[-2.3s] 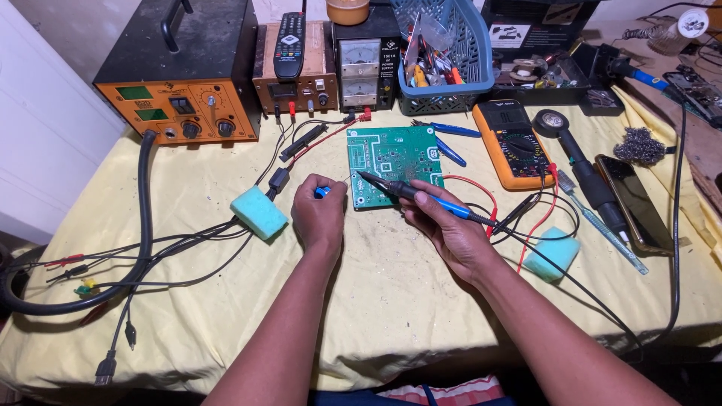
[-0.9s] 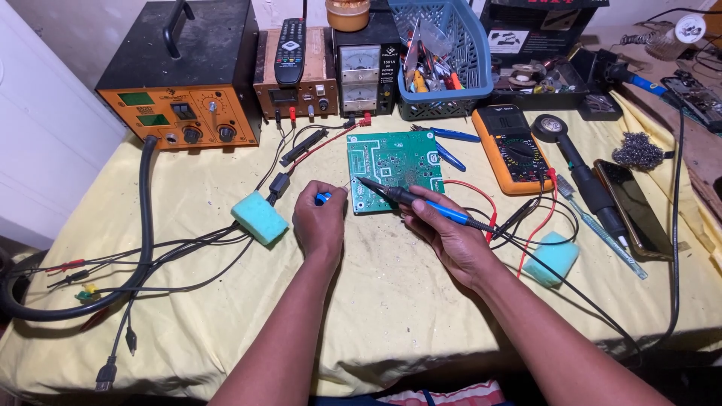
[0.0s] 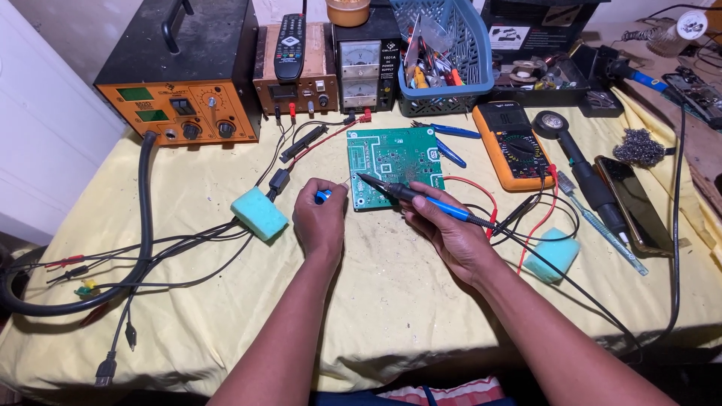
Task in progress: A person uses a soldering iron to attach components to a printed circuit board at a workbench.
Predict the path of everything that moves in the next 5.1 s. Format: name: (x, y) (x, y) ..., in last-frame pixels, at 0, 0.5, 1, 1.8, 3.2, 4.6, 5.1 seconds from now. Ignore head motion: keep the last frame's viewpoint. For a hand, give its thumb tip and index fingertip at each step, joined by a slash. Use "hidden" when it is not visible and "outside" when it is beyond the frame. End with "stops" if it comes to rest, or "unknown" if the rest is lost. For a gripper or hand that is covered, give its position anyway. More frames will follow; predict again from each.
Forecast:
small blue solder wire spool: (323, 196) (323, 195) (323, 195) (324, 195) (320, 199) (331, 201) (338, 205)
left hand: (342, 191)/(341, 192) (342, 193)/(341, 193) (342, 192)/(341, 193) (343, 192)/(342, 194) (339, 190)/(337, 192) (349, 203)/(351, 202) (352, 211)/(355, 211)

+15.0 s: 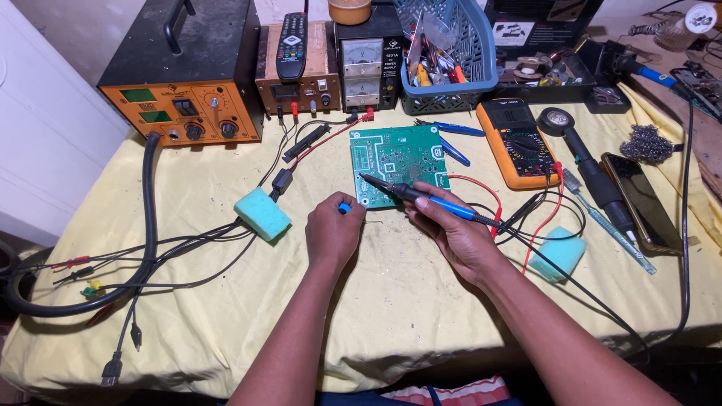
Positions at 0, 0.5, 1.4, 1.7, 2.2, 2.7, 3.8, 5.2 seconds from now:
blue and black soldering iron: (425, 198) (425, 199) (435, 195) (466, 188) (485, 206) (499, 191) (481, 180) (444, 185)
small blue solder wire spool: (344, 208) (344, 208) (323, 209) (341, 226) (406, 259) (421, 226) (342, 202) (342, 189)
left hand: (358, 211)/(362, 213) (357, 211)/(361, 213) (341, 197)/(347, 210) (357, 207)/(357, 217) (420, 234)/(424, 253) (457, 207)/(453, 218) (364, 188)/(366, 202) (354, 182)/(357, 188)
right hand: (416, 203)/(415, 182) (414, 204)/(415, 182) (427, 197)/(424, 177) (466, 187)/(458, 169) (466, 209)/(464, 197) (469, 204)/(483, 176) (489, 166)/(466, 151) (445, 180)/(437, 177)

